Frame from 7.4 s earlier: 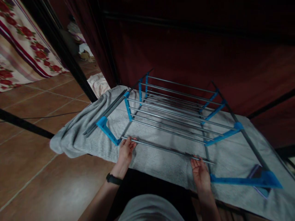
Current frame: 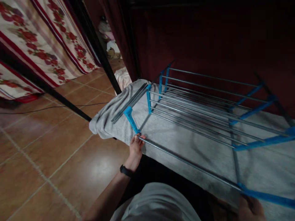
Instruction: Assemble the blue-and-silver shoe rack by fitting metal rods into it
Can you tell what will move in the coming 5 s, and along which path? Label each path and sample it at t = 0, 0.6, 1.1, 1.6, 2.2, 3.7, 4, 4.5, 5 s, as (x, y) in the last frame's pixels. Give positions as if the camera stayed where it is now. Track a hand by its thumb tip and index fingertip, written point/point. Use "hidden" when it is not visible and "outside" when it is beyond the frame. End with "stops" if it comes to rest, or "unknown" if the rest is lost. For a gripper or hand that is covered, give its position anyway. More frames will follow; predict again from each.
silver metal rod: (183, 160) (187, 162) (185, 160) (187, 160) (187, 160) (179, 154) (176, 152) stops
blue-and-silver shoe rack: (196, 115) (195, 115) (194, 113) (194, 113) (194, 113) (193, 111) (191, 108) (187, 109) (184, 109)
left hand: (138, 134)/(140, 135) (139, 133)/(141, 138) (137, 138)/(135, 132) (139, 137)/(139, 132) (139, 137)/(138, 134) (139, 133)/(139, 135) (140, 135)/(138, 135) (185, 132)/(187, 128) (187, 129)/(190, 129)

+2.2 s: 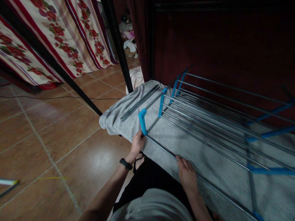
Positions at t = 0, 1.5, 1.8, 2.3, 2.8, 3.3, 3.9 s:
silver metal rod: (194, 171) (185, 164) (183, 160) stops
blue-and-silver shoe rack: (207, 123) (208, 121) (209, 117) (200, 117) (197, 116) stops
left hand: (146, 138)/(146, 136) (146, 135)/(145, 136) (147, 136)/(145, 136) (194, 141)/(197, 138) (196, 138)/(199, 138) stops
right hand: (182, 167)/(176, 158) (177, 162)/(174, 156) (177, 161)/(175, 155) (250, 176)/(260, 172) (250, 174)/(255, 169) (251, 171)/(253, 170) (249, 172)/(252, 169)

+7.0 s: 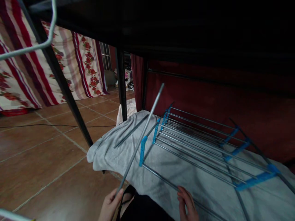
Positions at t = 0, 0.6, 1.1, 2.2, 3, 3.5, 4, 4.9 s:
silver metal rod: (140, 142) (177, 199) (178, 198) (180, 199) (203, 220) (201, 219) (194, 211) (180, 197)
left hand: (126, 190)/(125, 198) (131, 196)/(130, 196) (160, 199)/(161, 194) (167, 197)/(169, 195) (168, 196)/(176, 195) (166, 194)/(175, 194) (163, 191)/(171, 191) unknown

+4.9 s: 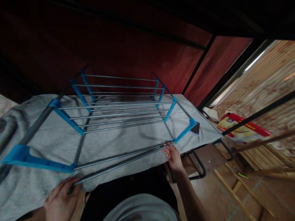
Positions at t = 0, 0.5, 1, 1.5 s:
right hand: (169, 145)/(169, 145) (170, 143)/(172, 145) (167, 142)/(168, 142) (160, 144)/(161, 145)

